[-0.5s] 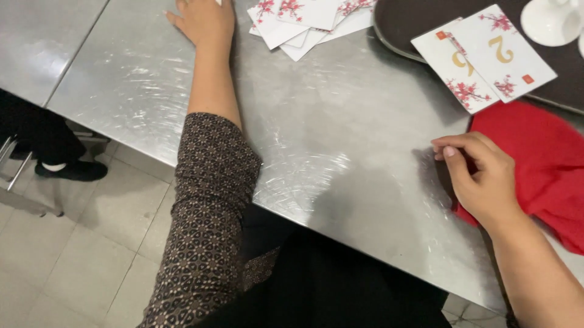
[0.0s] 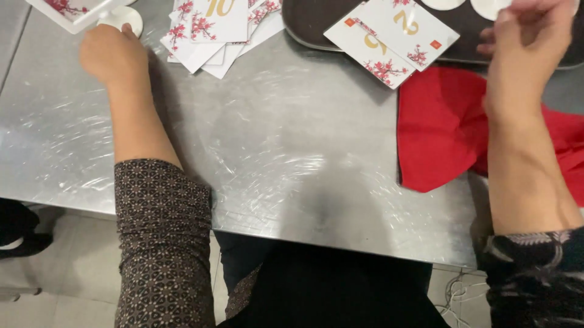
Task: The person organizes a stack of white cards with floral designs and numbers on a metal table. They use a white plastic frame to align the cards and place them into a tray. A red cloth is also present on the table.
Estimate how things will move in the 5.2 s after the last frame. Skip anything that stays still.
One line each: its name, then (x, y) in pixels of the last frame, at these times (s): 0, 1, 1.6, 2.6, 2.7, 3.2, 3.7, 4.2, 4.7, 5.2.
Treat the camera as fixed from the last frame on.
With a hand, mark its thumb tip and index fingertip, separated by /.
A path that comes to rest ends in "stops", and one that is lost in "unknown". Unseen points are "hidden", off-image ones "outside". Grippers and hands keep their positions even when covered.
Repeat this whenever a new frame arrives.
empty white plastic frame stand: hidden outside (344, 6) (342, 19) (343, 18) (343, 22) (349, 42) (350, 43) (350, 50) (349, 50)
floral cards with number 2 on top: (407, 26) (407, 26) (407, 26) (407, 26) (407, 26) (431, 17) (440, 4) (499, 13) (542, 40) (544, 47)
white frame stand with number 1 card: (80, 11) outside stops
left hand: (123, 25)/(112, 41) (240, 9)/(229, 41) (303, 71)/(298, 49) (286, 60)/(297, 46) (286, 60)/(297, 46) (280, 58)/(285, 30) (265, 43)/(271, 10) (262, 42)/(276, 11) (266, 43)/(284, 17) (266, 44)/(282, 19)
right hand: (506, 17)/(510, 12) outside (369, 49)/(371, 45) (459, 28)/(492, 9) (461, 26)/(496, 3) (471, 13)/outside (474, 15)/outside (531, 29)/(554, 21) (557, 62)/outside (569, 57)/outside

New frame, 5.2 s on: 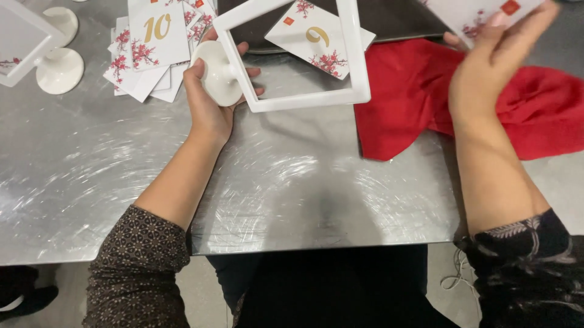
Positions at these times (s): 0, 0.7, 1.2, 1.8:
floral cards with number 2 on top: (476, 11) (447, 1) (484, 3) (473, 9)
right hand: (503, 15)/outside (471, 26)/(488, 7) (507, 29)/(570, 0) (502, 30)/(563, 4)

